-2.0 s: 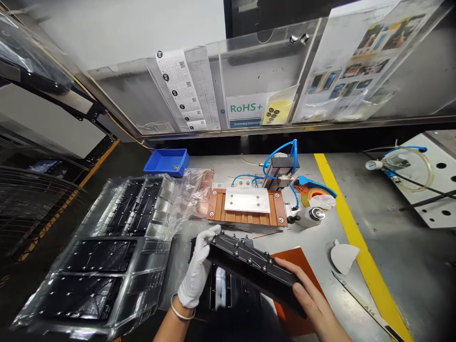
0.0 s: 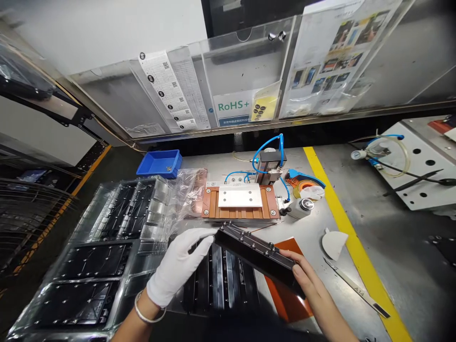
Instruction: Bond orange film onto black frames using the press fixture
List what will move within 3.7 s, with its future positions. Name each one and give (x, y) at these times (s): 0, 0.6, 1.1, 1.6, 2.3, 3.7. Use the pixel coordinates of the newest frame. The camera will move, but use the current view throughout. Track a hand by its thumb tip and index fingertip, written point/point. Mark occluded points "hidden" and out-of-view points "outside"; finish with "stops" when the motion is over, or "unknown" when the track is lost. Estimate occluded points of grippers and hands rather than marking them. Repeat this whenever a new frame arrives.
black frame with silver panel: (258, 256) (257, 305) (237, 302) (236, 324) outside outside
flat rounded white wipe: (333, 244) (333, 244) (334, 236) (264, 284) outside outside
left hand: (210, 238)/(215, 230) (250, 286)/(260, 302) (230, 266)/(253, 292) (238, 279)/(252, 290) (244, 299)/outside (258, 311)/outside
right hand: (294, 264)/(281, 255) (296, 244)/(283, 237) (336, 234)/(340, 236) (285, 296)/(259, 294) outside outside

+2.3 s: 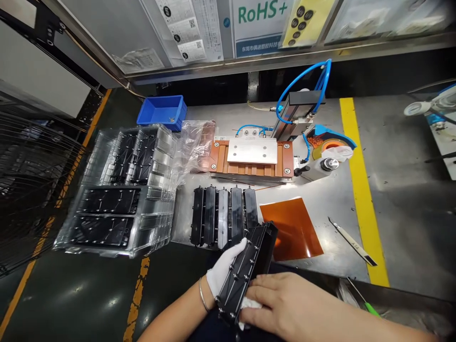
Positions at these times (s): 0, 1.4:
black frame with silver panel: (247, 273) (254, 287)
flat rounded white wipe: (249, 309) (269, 297)
left hand: (245, 242)/(256, 274) (257, 251)/(274, 280)
right hand: (251, 322)/(241, 321) (274, 310)/(259, 299)

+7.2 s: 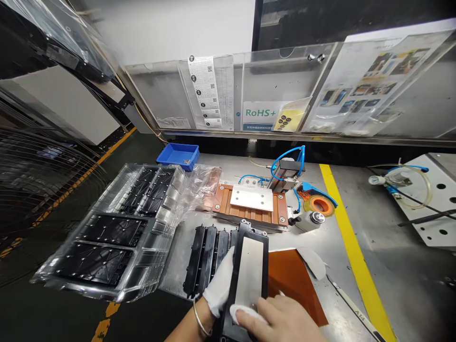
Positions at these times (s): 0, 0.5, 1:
crumpled white cloth: (246, 314) (273, 277) (282, 248)
right hand: (252, 326)/(239, 313) (285, 297)/(266, 282) (291, 265)/(277, 246)

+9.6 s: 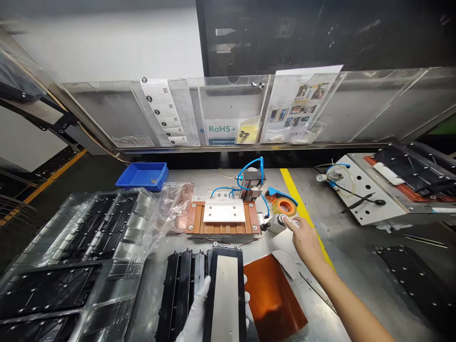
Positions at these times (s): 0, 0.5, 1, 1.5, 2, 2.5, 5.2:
black frame with silver panel: (226, 296) (230, 300) (229, 308) (232, 311) (228, 309) (223, 314) (232, 339)
crumpled white cloth: (289, 221) (238, 257) (228, 272) (227, 264) (241, 263) (264, 257) outside
left hand: (210, 279)/(238, 273) (195, 315)/(210, 292) (224, 301)/(229, 290) (227, 293)/(238, 287) (223, 309)/(228, 303) (198, 284)/(237, 289) (215, 286)/(253, 304)
right hand: (299, 231)/(283, 219) (252, 266)/(231, 251) (245, 279)/(218, 270) (247, 276)/(221, 264) (256, 275)/(232, 257) (263, 261)/(256, 248) outside

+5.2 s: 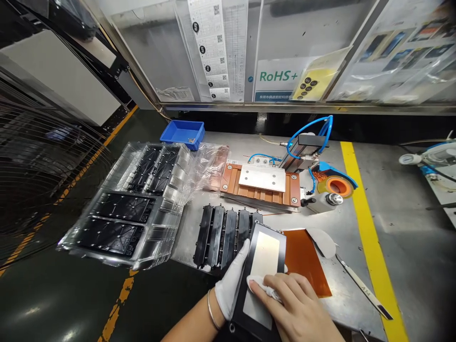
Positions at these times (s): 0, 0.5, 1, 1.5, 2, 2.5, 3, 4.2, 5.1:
black frame with silver panel: (261, 280) (253, 267) (244, 265) (246, 266) (244, 258) (245, 256) (236, 241) (230, 242) (226, 241)
crumpled white cloth: (261, 286) (283, 284) (305, 282) (273, 265) (278, 278) (284, 294) (254, 288) (298, 271) (271, 273)
left hand: (248, 237)/(286, 262) (240, 228)/(273, 250) (231, 226)/(273, 246) (234, 227)/(269, 247) (237, 226)/(267, 237) (233, 224)/(263, 236) (210, 223)/(242, 221) (207, 223)/(238, 216) (200, 225)/(233, 218)

